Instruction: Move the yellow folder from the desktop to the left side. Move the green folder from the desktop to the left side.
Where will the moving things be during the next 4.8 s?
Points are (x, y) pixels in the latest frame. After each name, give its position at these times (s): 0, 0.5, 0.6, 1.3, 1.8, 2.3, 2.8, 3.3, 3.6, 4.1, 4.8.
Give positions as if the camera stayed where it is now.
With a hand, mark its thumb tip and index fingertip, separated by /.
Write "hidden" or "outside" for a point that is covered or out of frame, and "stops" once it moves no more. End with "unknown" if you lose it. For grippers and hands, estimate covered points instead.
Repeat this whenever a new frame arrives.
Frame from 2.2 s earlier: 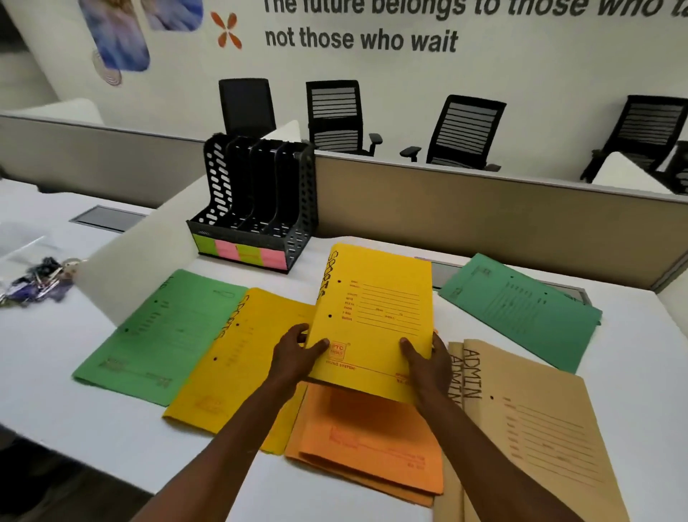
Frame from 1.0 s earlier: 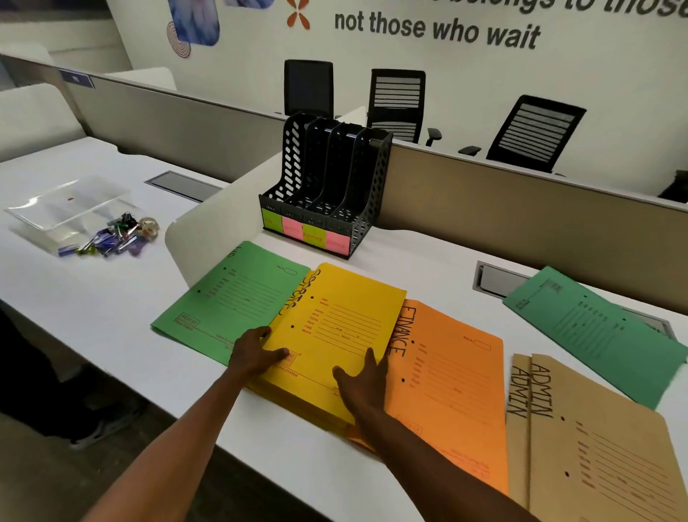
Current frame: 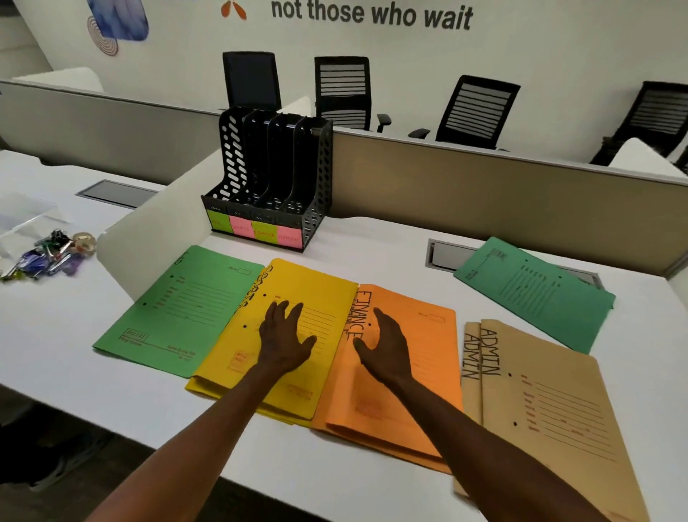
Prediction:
dark green HR folder: (534, 292) (534, 292) (534, 292) (534, 292) (536, 285) (538, 286) (549, 261) (517, 233) (503, 222) (446, 217) (367, 256)
left hand: (317, 337)/(301, 302) (438, 328)/(426, 290) (456, 330)/(445, 291) (546, 326)/(536, 293) (553, 329)/(551, 302) (553, 329)/(553, 298) (553, 284)/(548, 249) (523, 208)/(523, 176) (493, 196)/(487, 184) (407, 182)/(401, 181) (336, 242)/(318, 202)
right hand: (359, 339)/(381, 310) (470, 338)/(497, 308) (486, 339)/(514, 308) (569, 340)/(600, 328) (569, 324)/(595, 320) (592, 324)/(593, 320) (608, 300)/(613, 281) (584, 265)/(592, 248) (565, 239)/(581, 222) (481, 246)/(500, 236) (406, 277)/(431, 256)

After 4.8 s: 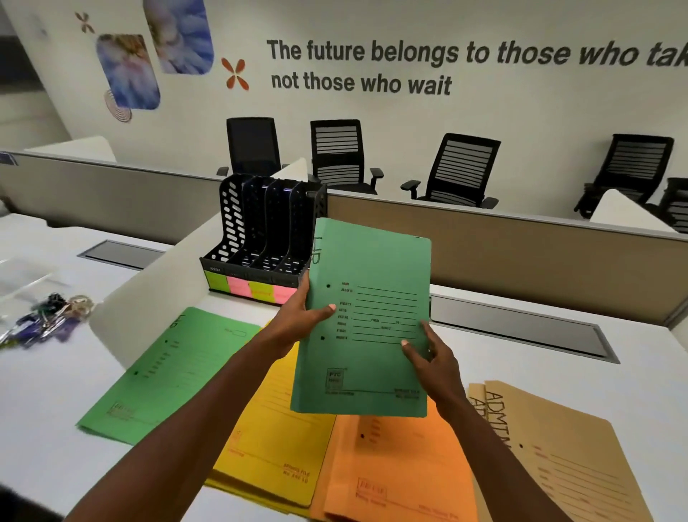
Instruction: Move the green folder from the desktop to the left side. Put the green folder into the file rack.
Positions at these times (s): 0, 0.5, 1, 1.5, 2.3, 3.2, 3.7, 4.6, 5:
dark green HR folder: (365, 319) (334, 349) (277, 358) (186, 364) (174, 377) (169, 374) (172, 371) (151, 320) (162, 264)
left hand: (333, 310)/(315, 270) (301, 340)/(275, 320) (245, 350)/(223, 329) (166, 340)/(154, 335) (163, 370)/(146, 343) (161, 368)/(148, 346) (143, 371)/(123, 362) (120, 312)/(121, 292) (129, 287)/(124, 263)
right hand: (405, 344)/(429, 320) (384, 355)/(394, 341) (305, 370)/(325, 354) (199, 378)/(237, 359) (178, 412)/(223, 377) (164, 413)/(200, 375) (154, 431)/(187, 380) (156, 248)/(202, 236) (153, 194)/(192, 186)

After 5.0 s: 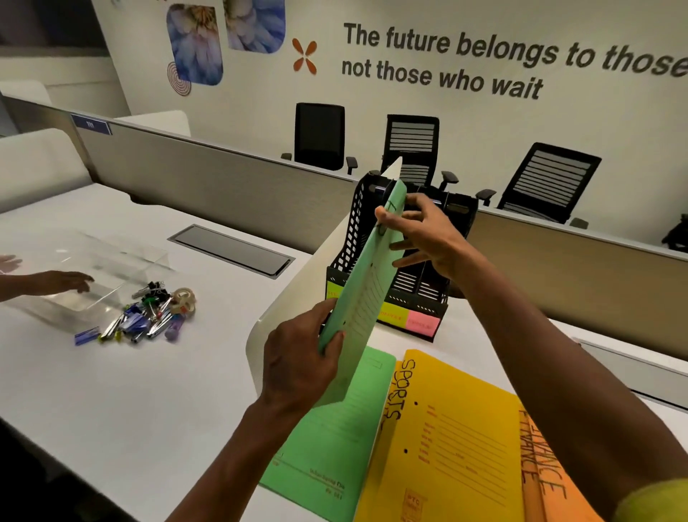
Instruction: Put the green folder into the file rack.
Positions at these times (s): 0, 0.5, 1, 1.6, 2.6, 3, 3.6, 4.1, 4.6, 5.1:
dark green HR folder: (363, 296) (374, 211) (377, 183) (364, 197) (357, 208) stops
light green HR folder: (335, 441) (335, 441) (335, 441) (335, 441) (335, 441) (335, 441) (335, 441) (319, 427) (328, 425) (335, 377)
left hand: (344, 328)/(336, 294) (353, 291)/(346, 253) (354, 240)/(359, 214) (344, 254)/(353, 236) (345, 255)/(342, 244) (345, 299)/(336, 281) (303, 413)/(291, 391) (278, 424)/(253, 401) (287, 400)/(270, 383) (300, 373)/(290, 355)
right hand: (381, 211)/(397, 199) (392, 170)/(409, 147) (380, 156)/(397, 116) (356, 198)/(369, 159) (365, 216)/(358, 174) (364, 245)/(371, 213) (326, 377)/(335, 341) (303, 423)/(310, 378) (315, 352)/(337, 318) (355, 264)/(379, 259)

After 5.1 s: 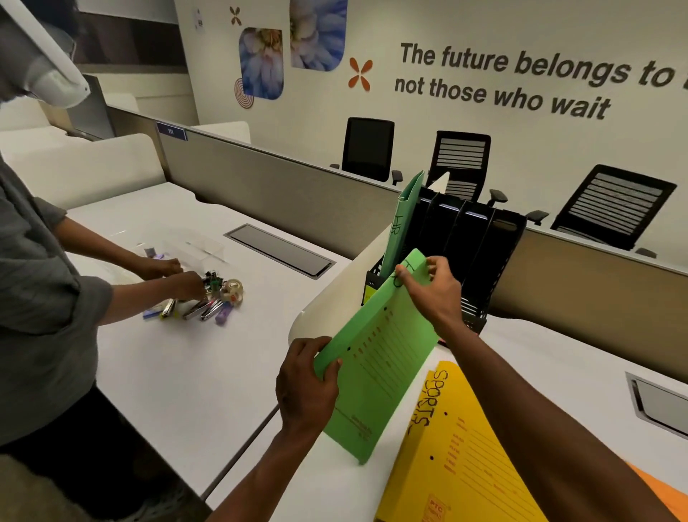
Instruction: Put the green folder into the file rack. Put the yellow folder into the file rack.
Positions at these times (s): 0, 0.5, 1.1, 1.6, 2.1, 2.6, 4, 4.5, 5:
yellow SPORTS folder: (462, 457) (462, 457) (462, 457) (462, 457) (462, 457) (462, 457) (462, 457) (469, 485) (474, 469)
light green HR folder: (376, 355) (382, 301) (412, 232) (420, 209) (421, 200) (411, 219) (413, 228) stops
left hand: (337, 361)/(330, 343) (347, 349)/(340, 323) (389, 294)/(386, 267) (401, 258)/(402, 236) (404, 243)/(404, 234) (390, 254)/(392, 255) (424, 357)/(410, 345) (440, 422)/(420, 401) (442, 416)/(424, 397)
right hand: (397, 266)/(420, 264) (401, 236)/(424, 228) (417, 185)/(437, 162) (426, 171)/(447, 152) (423, 180)/(433, 141) (410, 210)/(414, 179) (446, 339)/(448, 311) (447, 398)/(456, 375) (460, 383)/(474, 359)

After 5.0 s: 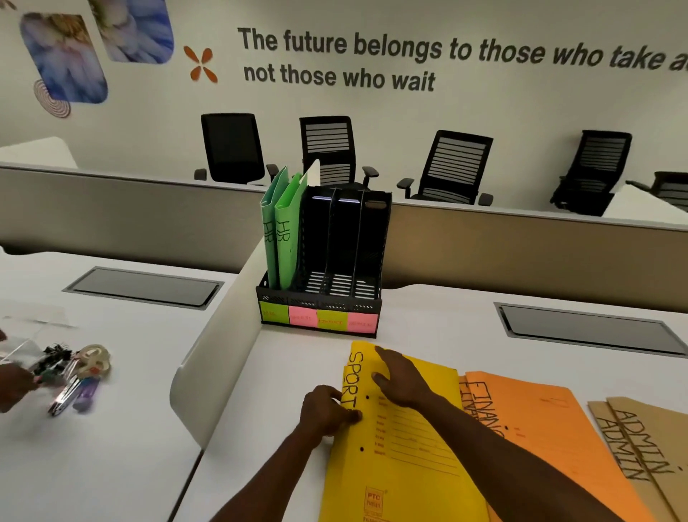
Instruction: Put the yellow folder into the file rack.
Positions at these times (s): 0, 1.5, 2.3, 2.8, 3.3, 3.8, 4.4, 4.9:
yellow SPORTS folder: (406, 441) (407, 443) (404, 463) (400, 456) (403, 438) (385, 396) (367, 341) (353, 292)
left hand: (364, 412)/(345, 398) (371, 418)/(356, 401) (350, 414)/(338, 406) (363, 403)/(349, 397) (365, 387)/(355, 370) (371, 341)/(361, 321) (358, 310)/(341, 277) (342, 330)/(314, 287)
right hand: (372, 372)/(379, 343) (370, 361)/(390, 338) (352, 429)/(384, 389) (352, 423)/(380, 384) (362, 339)/(373, 322) (347, 283)/(361, 272) (333, 236)/(343, 222) (322, 237)/(337, 217)

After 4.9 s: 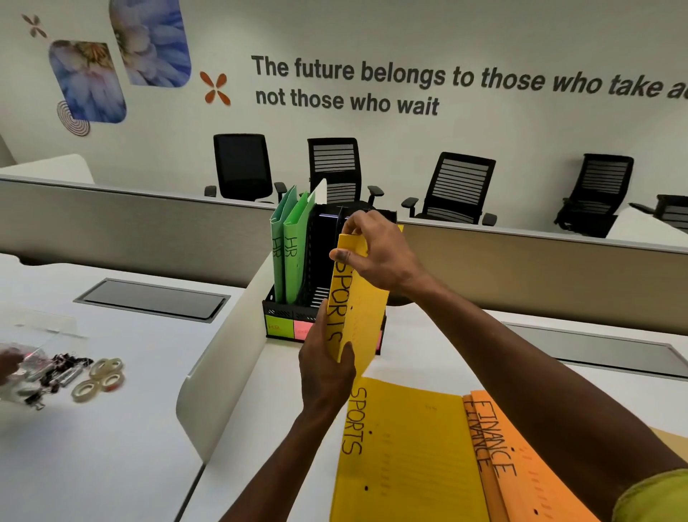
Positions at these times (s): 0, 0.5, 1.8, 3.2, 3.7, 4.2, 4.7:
yellow SPORTS folder: (358, 307) (336, 268) (316, 225) (316, 247) (316, 253) stops
left hand: (347, 343)/(320, 301) (332, 320)/(304, 292) (322, 279)/(301, 249) (317, 279)/(302, 263) (321, 309)/(306, 283) (351, 388)/(323, 363) (366, 432)/(342, 411)
right hand: (330, 252)/(344, 234) (315, 210)/(315, 182) (310, 201)/(320, 186) (318, 256)/(313, 209) (335, 292)/(344, 250) (345, 357)/(356, 312) (367, 429)/(388, 391)

